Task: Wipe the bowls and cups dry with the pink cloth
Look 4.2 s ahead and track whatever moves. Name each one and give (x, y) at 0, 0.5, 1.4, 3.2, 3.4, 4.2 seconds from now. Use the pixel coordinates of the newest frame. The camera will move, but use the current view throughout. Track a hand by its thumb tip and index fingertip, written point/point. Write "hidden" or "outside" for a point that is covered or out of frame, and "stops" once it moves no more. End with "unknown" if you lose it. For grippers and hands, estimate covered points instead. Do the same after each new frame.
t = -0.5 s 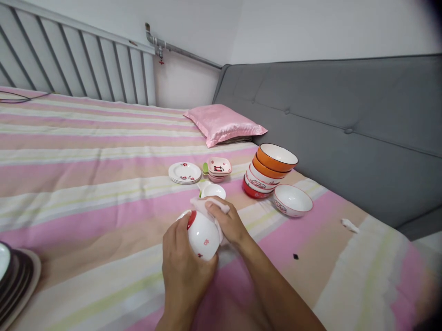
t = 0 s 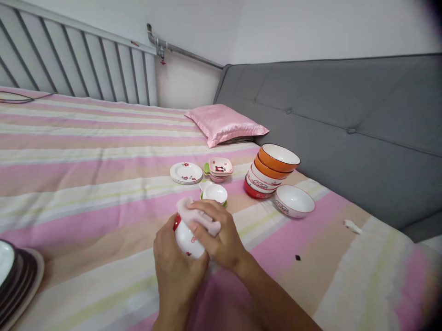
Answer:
white bowl with red base and prints: (189, 239) (195, 231) (194, 245) hidden (195, 241) (196, 241)
pale pink cloth: (197, 216) (206, 209) (195, 222) (188, 230) (199, 218) (207, 212)
left hand: (200, 239)/(180, 214) (208, 241)/(182, 213) (205, 242)/(190, 221) unknown
right hand: (192, 225)/(187, 209) (200, 215)/(196, 203) (190, 234)/(184, 221) (181, 243)/(178, 227) (194, 224)/(189, 217) (203, 214)/(197, 211)

